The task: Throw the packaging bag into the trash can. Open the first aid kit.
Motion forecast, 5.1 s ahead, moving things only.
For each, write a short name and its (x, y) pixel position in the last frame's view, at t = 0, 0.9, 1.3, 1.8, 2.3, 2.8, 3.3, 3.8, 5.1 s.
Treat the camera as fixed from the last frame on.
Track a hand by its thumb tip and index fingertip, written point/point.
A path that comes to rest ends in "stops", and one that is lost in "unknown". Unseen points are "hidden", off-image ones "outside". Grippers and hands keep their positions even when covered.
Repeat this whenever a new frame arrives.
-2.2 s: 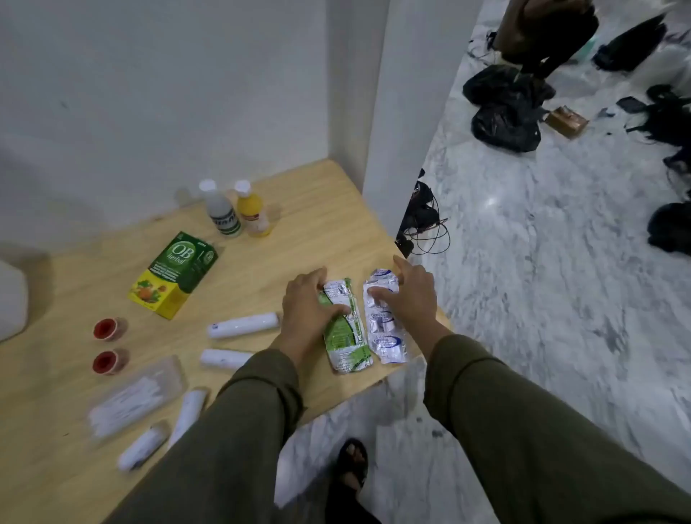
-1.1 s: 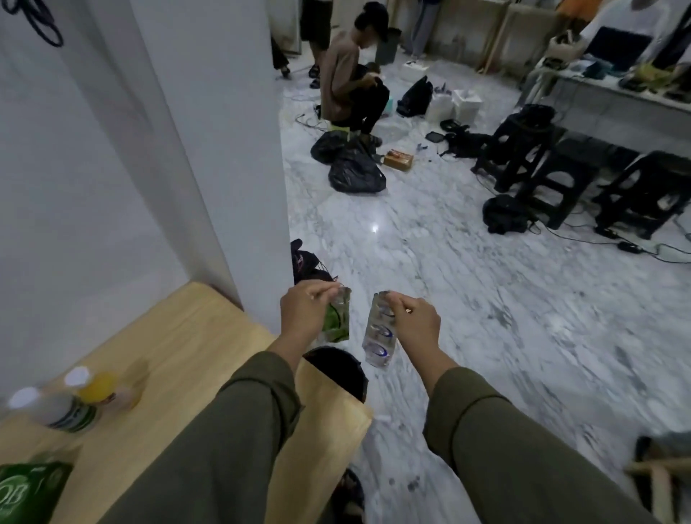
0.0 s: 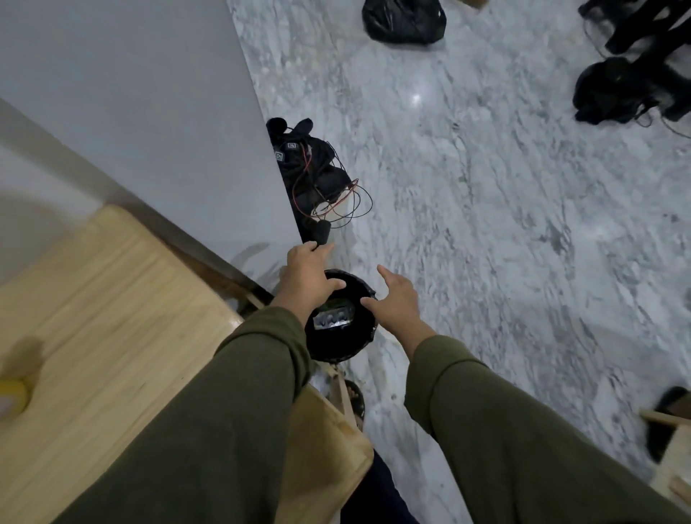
left hand: (342, 278)/(328, 239) (86, 523)/outside unknown
right hand: (360, 295)/(379, 265) (219, 486)/(280, 365) outside unknown

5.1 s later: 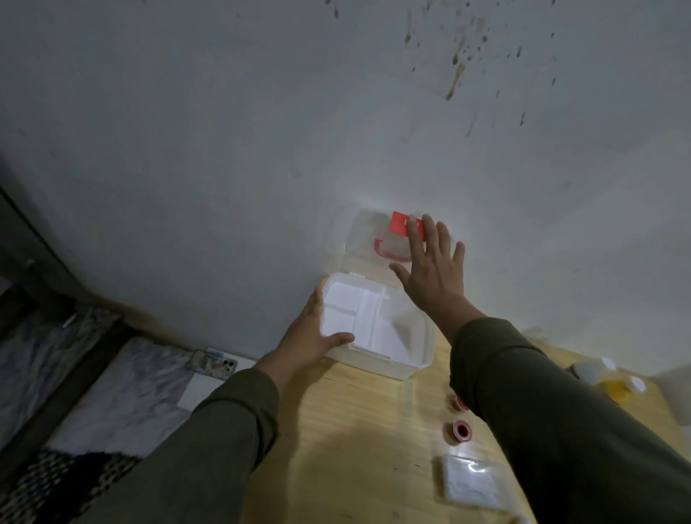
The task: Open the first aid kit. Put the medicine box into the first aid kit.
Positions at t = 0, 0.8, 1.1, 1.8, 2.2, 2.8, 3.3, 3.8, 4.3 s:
green and yellow medicine box: (521, 395) (521, 395) (521, 395) (521, 395) (512, 395) (502, 397) (531, 349) (464, 310) (405, 318)
left hand: (354, 333)/(322, 278) (362, 325)/(334, 274) (399, 331)/(379, 277) (498, 442)/(471, 358) (493, 440)/(470, 366) (491, 438)/(468, 368) (509, 406)/(489, 331) (407, 355)/(383, 278) (379, 367)/(361, 291)
right hand: (392, 262)/(414, 218) (416, 256)/(436, 218) (458, 288)/(484, 248) (546, 419)/(552, 353) (543, 424)/(540, 362) (525, 422)/(519, 365) (544, 380)/(560, 327) (475, 337)/(488, 290) (414, 332)/(420, 297)

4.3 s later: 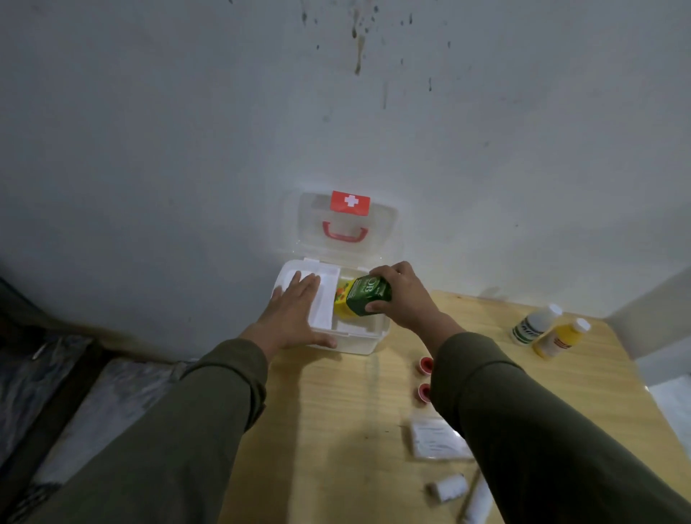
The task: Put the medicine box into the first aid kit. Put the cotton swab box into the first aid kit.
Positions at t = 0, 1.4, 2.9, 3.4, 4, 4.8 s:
green and yellow medicine box: (362, 295) (346, 299) stops
clear cotton swab box: (441, 439) (441, 439) (441, 439) (441, 439) (438, 430) (410, 327)
left hand: (339, 344)/(316, 274) (339, 354)/(319, 280) (341, 353)/(325, 281) (384, 422)/(363, 357) (387, 469)/(359, 402) (352, 358)/(325, 296)
right hand: (368, 306)/(372, 272) (353, 311)/(337, 275) (361, 280)/(366, 254) (430, 369)/(436, 331) (454, 464)/(449, 406) (414, 344)/(431, 291)

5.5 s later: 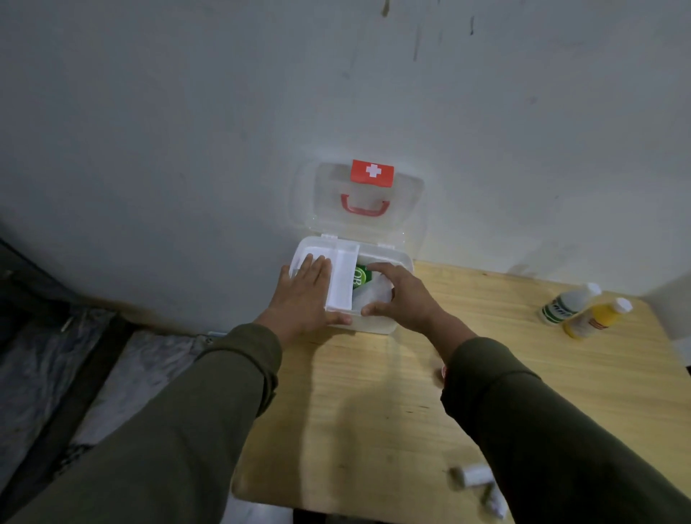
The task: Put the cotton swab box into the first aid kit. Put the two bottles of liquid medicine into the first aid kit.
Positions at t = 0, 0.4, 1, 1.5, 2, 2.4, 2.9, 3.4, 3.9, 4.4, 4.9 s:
clear cotton swab box: (375, 293) (373, 294) hidden hidden (362, 306) (362, 306) (362, 306) (362, 306) hidden hidden hidden
white bottle with green label: (568, 304) (568, 304) (568, 304) (568, 304) (568, 304) (568, 304) (575, 307) (559, 295) (459, 244) (401, 248) (388, 261)
yellow bottle with white cap: (596, 318) (596, 318) (596, 318) (596, 318) (596, 318) (596, 318) (598, 315) (594, 307) (493, 266) (421, 262) (402, 272)
left hand: (352, 317)/(327, 256) (352, 318)/(328, 257) (352, 317)/(328, 256) (388, 289)/(378, 248) (546, 323)/(559, 285) (580, 315)/(591, 284) (588, 298)/(591, 285) (572, 285)/(578, 275) (472, 226)/(479, 212) (407, 230)/(415, 219) (396, 245)/(404, 234)
right hand: (360, 311)/(368, 263) (351, 293)/(367, 275) (348, 280)/(357, 263) (427, 268)/(433, 232) (606, 343)/(623, 305) (621, 329)/(630, 302) (611, 309)/(611, 296) (607, 300)/(612, 286) (506, 252)/(517, 237) (432, 246)/(440, 232) (406, 262)/(416, 236)

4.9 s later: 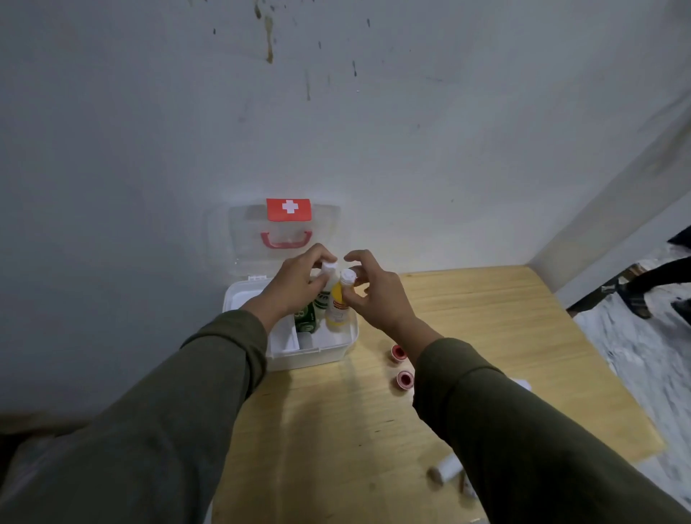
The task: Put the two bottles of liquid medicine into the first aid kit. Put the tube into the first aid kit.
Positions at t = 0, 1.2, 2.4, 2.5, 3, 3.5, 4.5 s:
yellow bottle with white cap: (340, 298) (338, 314) stops
white tube: (521, 385) (521, 385) (521, 385) (521, 385) (512, 388) (528, 385) (403, 315)
white tube: (505, 412) (505, 412) (505, 412) (505, 412) (505, 411) (511, 405) (355, 326)
left hand: (328, 273)/(333, 260) (324, 291)/(333, 272) (487, 379)/(461, 362) (495, 394)/(463, 380) (503, 401)/(476, 392) (505, 391)/(496, 380) (354, 310)/(354, 296)
right hand: (342, 288)/(345, 261) (347, 314)/(348, 288) (507, 378)/(484, 356) (507, 382)/(481, 362) (498, 384)/(478, 374) (518, 378)/(504, 359) (400, 299)/(407, 286)

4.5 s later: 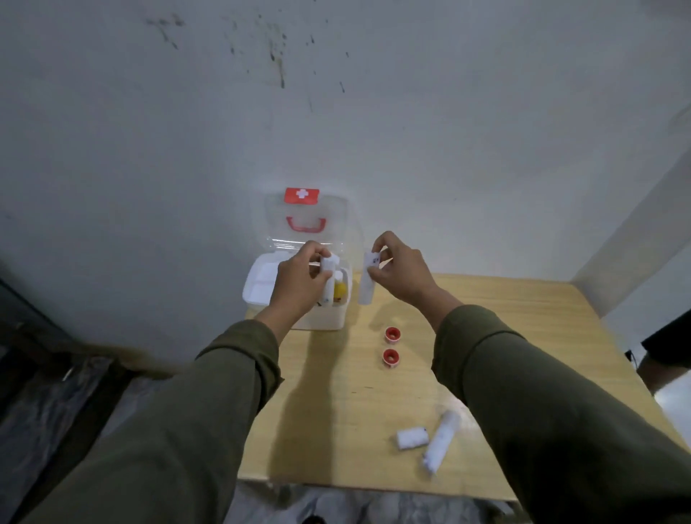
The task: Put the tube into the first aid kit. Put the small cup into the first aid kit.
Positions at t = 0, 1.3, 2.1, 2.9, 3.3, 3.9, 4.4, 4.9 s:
white tube: (368, 278) (335, 300) stops
white tube: (327, 281) (320, 294) stops
small red cup: (392, 336) (392, 336) (392, 336) (392, 336) (392, 336) (392, 334) (390, 323) (359, 258)
small red cup: (390, 358) (390, 358) (390, 358) (390, 358) (390, 358) (389, 356) (367, 347) (319, 273)
left hand: (329, 269)/(328, 256) (319, 294)/(318, 288) (322, 297)/(321, 290) (341, 291)/(339, 276) (384, 324)/(374, 306) (404, 364)/(387, 348) (383, 354)/(365, 336) (330, 285)/(321, 266)
right hand: (369, 266)/(375, 255) (342, 302)/(340, 298) (346, 300)/(343, 293) (373, 307)/(369, 296) (402, 324)/(394, 311) (396, 345)/(390, 322) (389, 333)/(388, 316) (356, 268)/(361, 252)

